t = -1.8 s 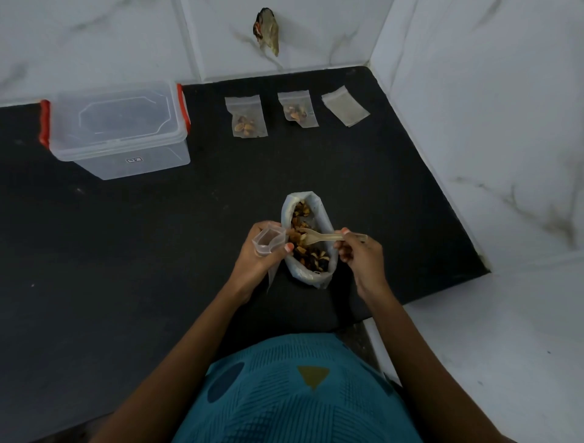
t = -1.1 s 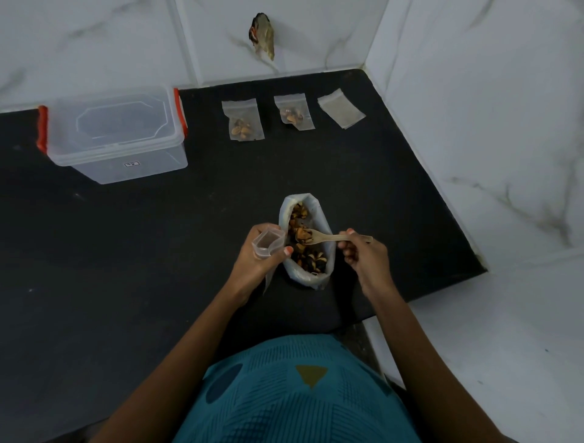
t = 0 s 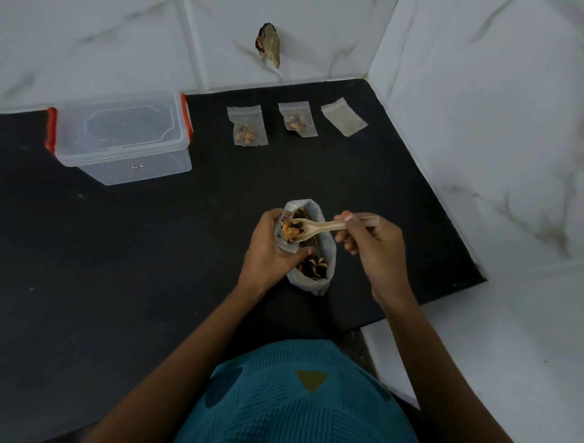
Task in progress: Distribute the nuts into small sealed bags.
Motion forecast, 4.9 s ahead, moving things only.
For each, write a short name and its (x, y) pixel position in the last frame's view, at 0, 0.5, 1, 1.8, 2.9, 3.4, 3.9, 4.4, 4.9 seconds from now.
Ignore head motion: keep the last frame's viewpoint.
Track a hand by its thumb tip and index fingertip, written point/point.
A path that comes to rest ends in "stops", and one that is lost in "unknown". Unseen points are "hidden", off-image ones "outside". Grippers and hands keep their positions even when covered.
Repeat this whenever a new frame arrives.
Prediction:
wooden spoon: (328, 226) (317, 225) (316, 229) (342, 237) (333, 250) (329, 248) (334, 244) (335, 240) (313, 232)
small clear zip bag: (289, 234) (289, 233) (289, 233) (268, 244) (274, 250) (275, 252) (275, 252) (273, 250) (286, 232)
left hand: (310, 251)/(290, 213) (315, 247)/(293, 211) (325, 242)/(297, 210) (292, 249)/(274, 225) (295, 256)/(280, 228) (296, 258)/(282, 230) (296, 259)/(282, 230) (296, 259)/(280, 230) (318, 243)/(293, 210)
right hand: (345, 215)/(335, 221) (326, 217)/(317, 216) (323, 232)/(317, 221) (352, 232)/(345, 232) (342, 246)/(334, 247) (341, 240)/(333, 247) (350, 236)/(341, 239) (352, 234)/(343, 236) (320, 225)/(311, 228)

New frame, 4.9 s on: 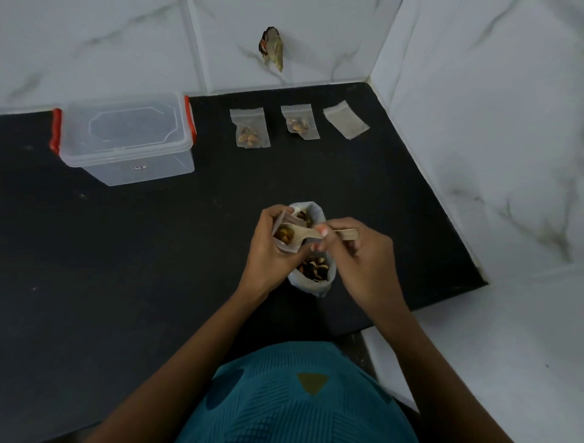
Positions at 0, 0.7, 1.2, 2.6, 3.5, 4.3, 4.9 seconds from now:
wooden spoon: (316, 234) (313, 234) (348, 217) hidden (331, 265) stops
small clear zip bag: (288, 234) (291, 232) (287, 230) (300, 228) (306, 227) (299, 225) (309, 222)
left hand: (320, 245)/(295, 211) (321, 238)/(300, 209) (310, 241)/(291, 209) (326, 254)/(303, 203) (304, 209)/(296, 189) (299, 206)/(301, 196) (295, 211)/(300, 200)
right hand: (322, 227)/(314, 230) (319, 236)/(312, 227) (370, 212)/(361, 209) (297, 246)/(302, 240) (322, 210)/(348, 179) (323, 206)/(318, 199) (318, 212)/(315, 205)

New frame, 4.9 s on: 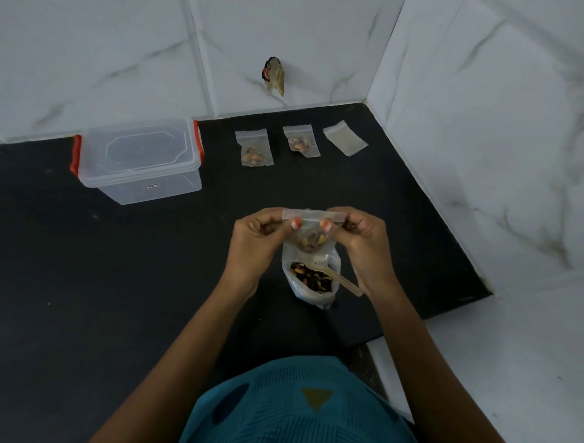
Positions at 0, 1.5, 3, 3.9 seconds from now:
small clear zip bag: (311, 234) (308, 234) (280, 200) (264, 190)
left hand: (298, 223)/(302, 213) (302, 222)/(307, 217) (263, 186)/(270, 175) (260, 167)/(259, 161)
right hand: (320, 224)/(316, 217) (308, 227)/(309, 221) (293, 179)/(285, 180) (293, 162)/(289, 160)

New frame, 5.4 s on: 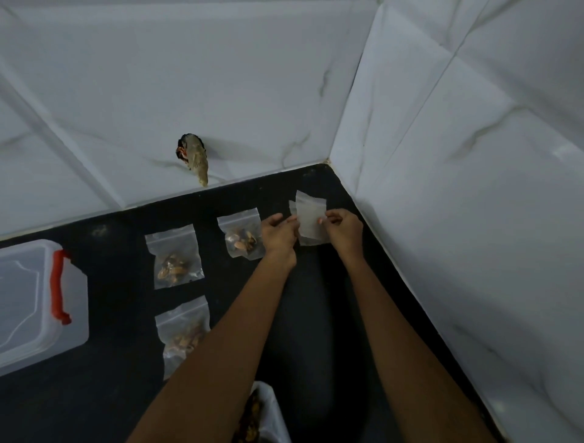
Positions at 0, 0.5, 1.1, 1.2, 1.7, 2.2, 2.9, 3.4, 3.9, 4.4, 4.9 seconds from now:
small clear zip bag: (311, 216) (315, 222) (285, 344) (272, 387) outside outside outside outside outside outside outside
small clear zip bag: (300, 226) (310, 236) stops
left hand: (298, 224)/(284, 214) (301, 231)/(299, 215) (265, 343)/(274, 332) (254, 383)/(261, 378) outside outside outside outside outside outside outside
right hand: (321, 218)/(325, 213) (321, 219)/(326, 214) (297, 323)/(308, 300) (286, 358)/(301, 332) outside outside outside outside outside outside outside

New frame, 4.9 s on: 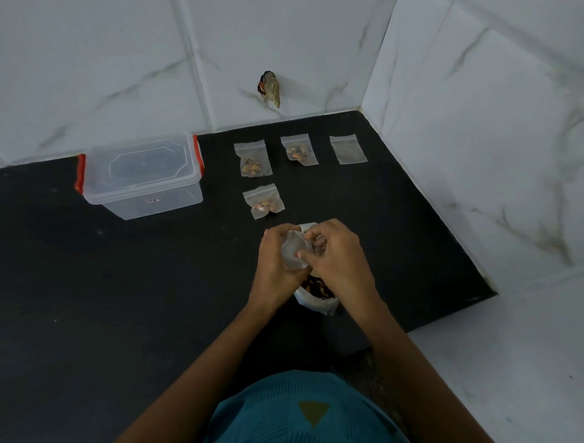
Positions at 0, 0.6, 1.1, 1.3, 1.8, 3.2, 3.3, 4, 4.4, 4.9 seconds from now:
wooden spoon: (338, 278) (338, 278) (332, 278) (336, 279) (341, 262) (342, 267) (344, 269) (332, 274) (334, 279) (334, 282)
small clear zip bag: (295, 249) (297, 251) (272, 269) (274, 278) (279, 295) (283, 302) stops
left hand: (319, 259)/(300, 226) (318, 258)/(300, 231) (293, 272)/(279, 239) (294, 282)/(283, 251) (297, 294)/(293, 268) (300, 301)/(297, 272) stops
right hand: (296, 248)/(301, 233) (309, 246)/(304, 243) (339, 283)/(344, 271) (343, 290)/(344, 280) (353, 262)/(349, 254) (354, 269)/(350, 264) (356, 272)/(352, 267) (344, 272)/(339, 269) (340, 279)/(337, 276) (340, 284)/(335, 280)

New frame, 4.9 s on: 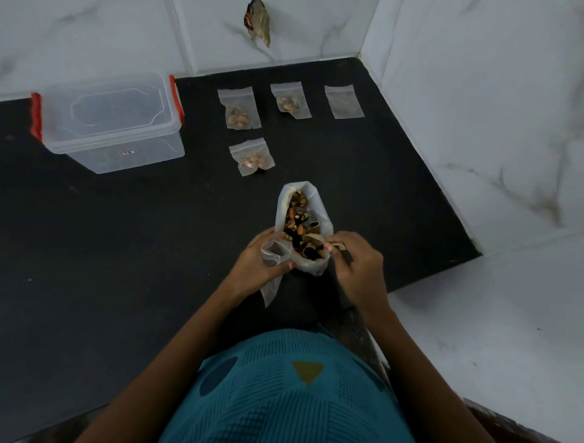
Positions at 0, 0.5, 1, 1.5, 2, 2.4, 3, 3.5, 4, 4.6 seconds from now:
wooden spoon: (326, 242) (328, 239) (339, 245) (337, 247) (337, 248) (338, 247) (333, 247) (329, 246) (347, 235) (311, 226)
small clear zip bag: (275, 262) (274, 262) (276, 263) (277, 263) (269, 255) (274, 258) (276, 261) (276, 262) (275, 247) (291, 226)
left hand: (291, 262)/(286, 230) (291, 261)/(287, 230) (294, 261)/(288, 230) (294, 263)/(290, 232) (289, 256)/(280, 227) (293, 259)/(287, 233) (297, 262)/(292, 237) (297, 262)/(292, 236) (292, 257)/(283, 216) (312, 239)/(292, 203)
right hand: (332, 243)/(327, 240) (335, 235)/(329, 233) (353, 238)/(344, 236) (356, 242)/(346, 242) (354, 242)/(345, 241) (358, 241)/(350, 243) (349, 240)/(340, 240) (348, 241)/(340, 241) (373, 231)/(366, 229) (318, 225)/(311, 216)

